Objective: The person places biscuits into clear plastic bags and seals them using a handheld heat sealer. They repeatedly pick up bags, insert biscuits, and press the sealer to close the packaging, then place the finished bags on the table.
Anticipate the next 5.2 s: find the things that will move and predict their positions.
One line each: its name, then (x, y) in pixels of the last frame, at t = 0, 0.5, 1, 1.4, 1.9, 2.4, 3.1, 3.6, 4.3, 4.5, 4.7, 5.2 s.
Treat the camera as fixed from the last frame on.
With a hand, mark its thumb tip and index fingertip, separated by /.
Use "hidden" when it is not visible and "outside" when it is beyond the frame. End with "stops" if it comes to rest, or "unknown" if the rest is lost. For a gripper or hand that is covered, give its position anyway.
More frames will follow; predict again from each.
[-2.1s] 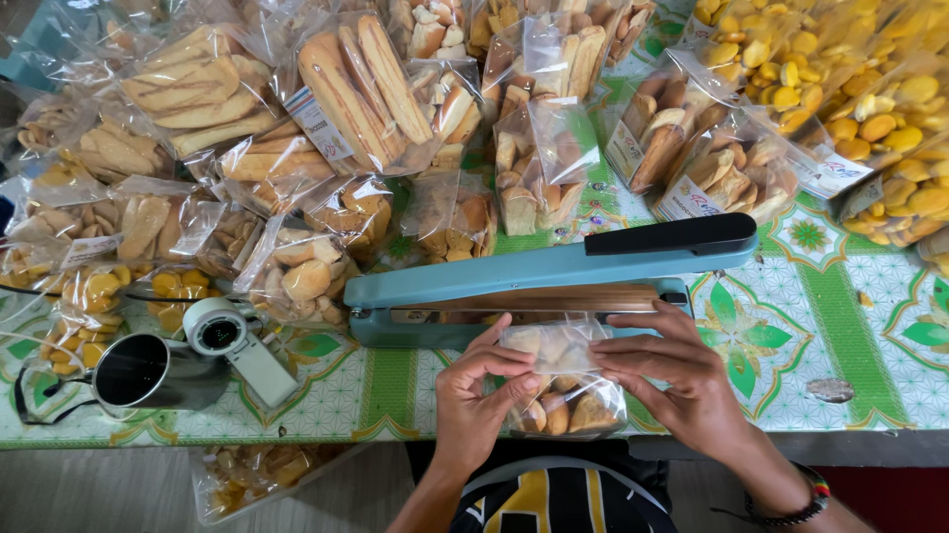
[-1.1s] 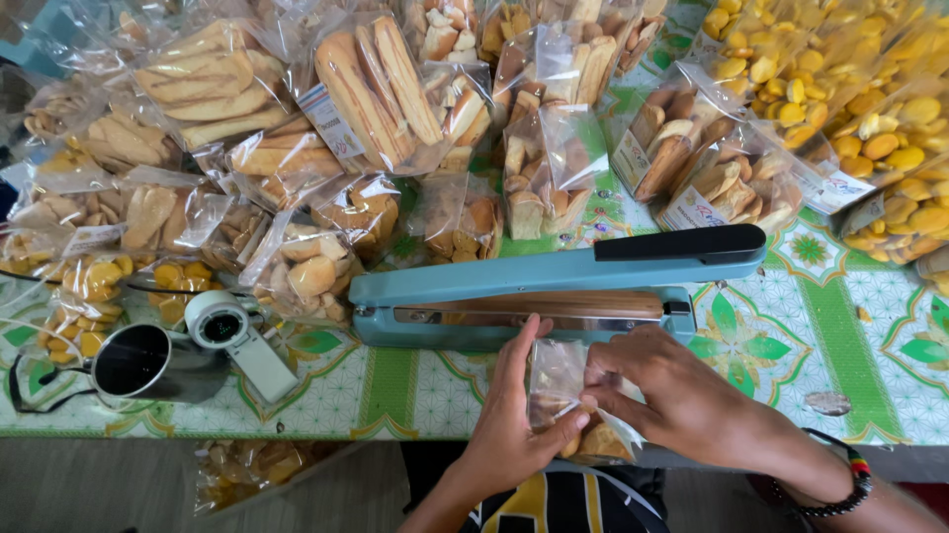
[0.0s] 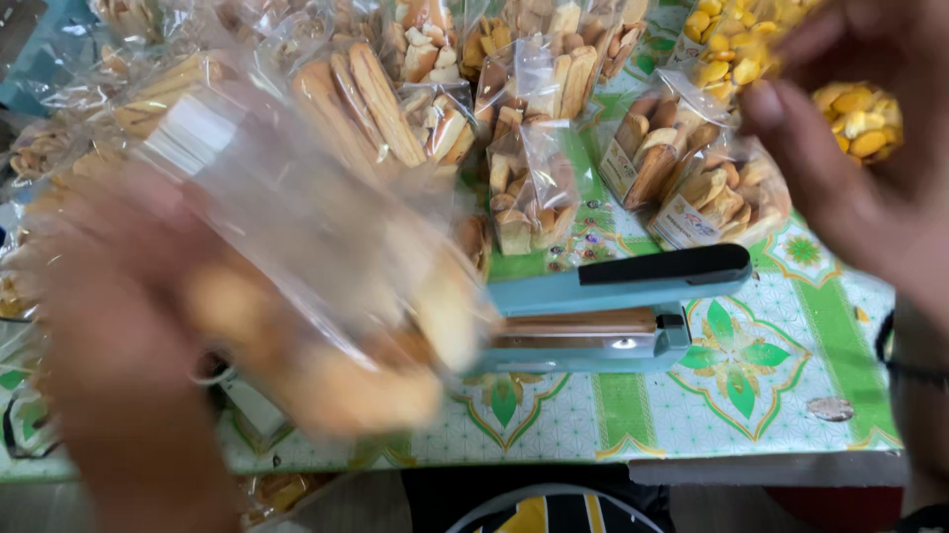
clear bag of short pale biscuits: (326, 274) outside outside (177, 31) stops
clear labelled bag of long biscocho sticks: (558, 80) (558, 80) (555, 177) (552, 276) (548, 438) (571, 421) (563, 401) (561, 421) (557, 435) (557, 436) (555, 431) (561, 500)
left hand: (284, 249)/(276, 194) (162, 20)/outside (162, 40)/outside (425, 136)/(426, 28) (522, 460)/(520, 364) (566, 486)/(498, 359) (563, 492)/(500, 340) (547, 463)/(512, 415) (537, 449)/(537, 439) (526, 431)/(536, 424) (524, 427)/(539, 422) (529, 507)/(539, 479)
right hand: (750, 125)/(765, 107) outside unknown

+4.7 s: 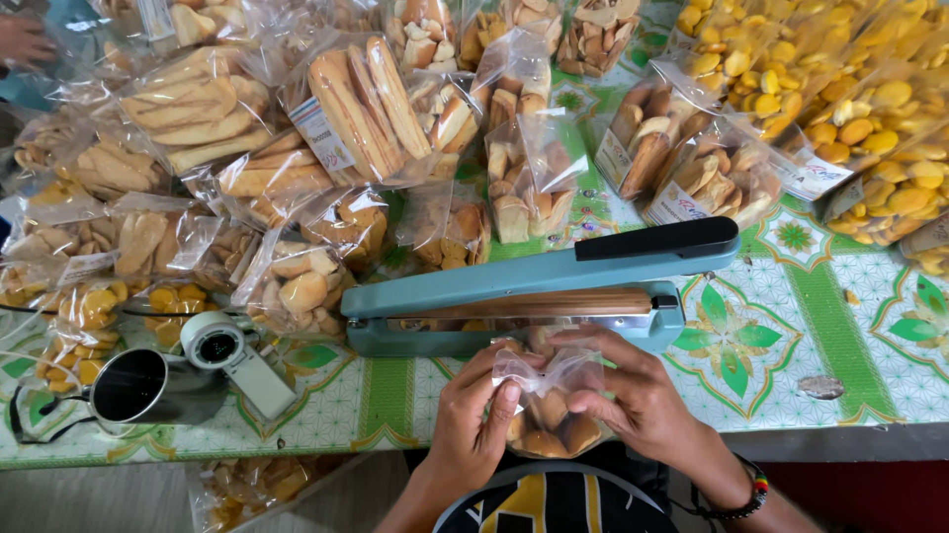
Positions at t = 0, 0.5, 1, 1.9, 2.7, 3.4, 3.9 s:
clear labelled bag of long biscocho sticks: (549, 397) (559, 458) (543, 394) (540, 392) (550, 393) (548, 397) (579, 436)
left hand: (516, 384)/(532, 382) (522, 456)/(532, 432) (507, 388)/(521, 385) (529, 380)/(533, 372) (531, 391)/(523, 381) (534, 395)/(515, 365) (487, 392)/(535, 344)
right hand: (567, 414)/(565, 387) (628, 493)/(617, 476) (574, 397)/(563, 384) (562, 385)/(555, 372) (581, 386)/(614, 362) (553, 401)/(570, 356) (588, 369)/(579, 358)

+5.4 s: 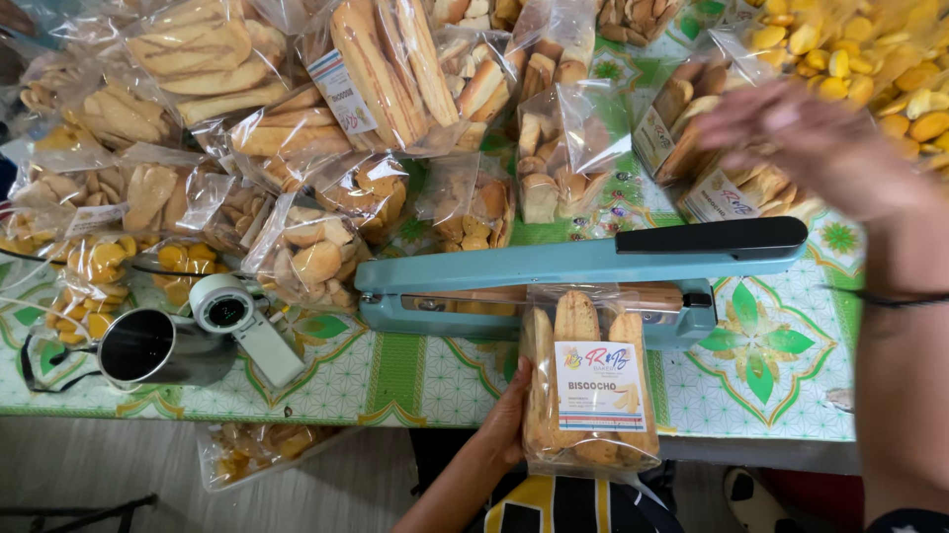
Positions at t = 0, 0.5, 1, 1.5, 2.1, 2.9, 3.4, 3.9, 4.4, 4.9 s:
clear labelled bag of long biscocho sticks: (587, 382) (587, 378) (593, 379) (592, 372) (586, 372) (589, 373) (590, 372) (590, 373) (590, 374) (610, 409)
blue heat sealer with black handle: (556, 284) (546, 288) (545, 290) (544, 291) (538, 291) (537, 293) (537, 291) (536, 291) (538, 291) (566, 286)
left hand: (522, 358)/(560, 365) (522, 361)/(563, 366) (529, 356)/(564, 363) (525, 350)/(561, 359) (551, 346)/(531, 338) (574, 334)/(579, 343) (573, 335)/(582, 345) (573, 333)/(579, 344) (574, 334)/(581, 346) (594, 419)/(540, 319)
right hand: (733, 130)/(689, 148) (582, 228)/(581, 211) (568, 249)/(573, 257) (566, 245)/(575, 251) (561, 251)/(581, 243) (563, 253)/(582, 242) (564, 252)/(579, 243) (562, 251)/(578, 240) (564, 250)/(575, 239) (615, 282)/(606, 264)

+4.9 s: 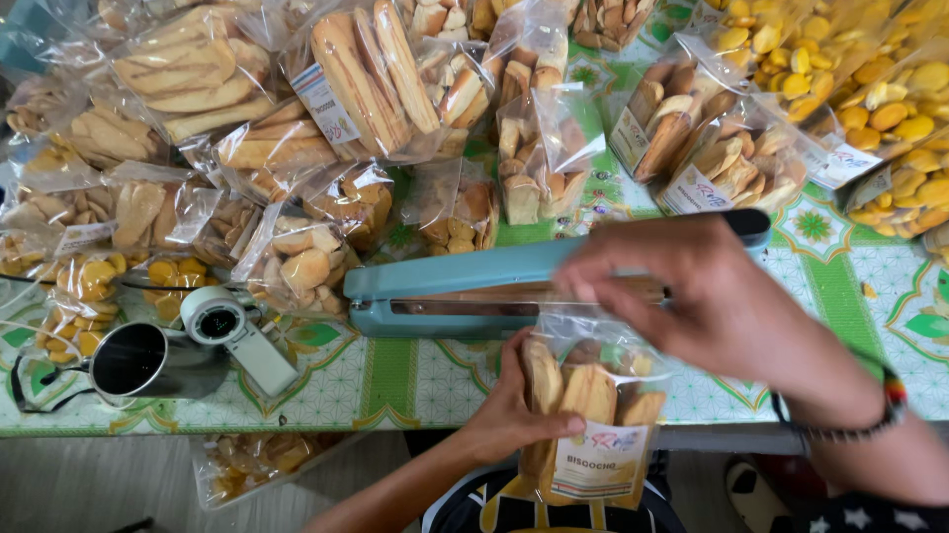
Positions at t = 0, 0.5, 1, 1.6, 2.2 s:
clear labelled bag of long biscocho sticks: (593, 415) (570, 390) (560, 392) (573, 408) (573, 405)
left hand: (577, 423)/(526, 331) (562, 455)/(501, 326) (530, 390)/(537, 392) (586, 428)/(522, 328) (578, 425)/(507, 320)
right hand: (583, 286)/(574, 269) (591, 391)/(584, 375) (606, 399)/(595, 378) (572, 381)/(566, 351) (566, 401)/(575, 399)

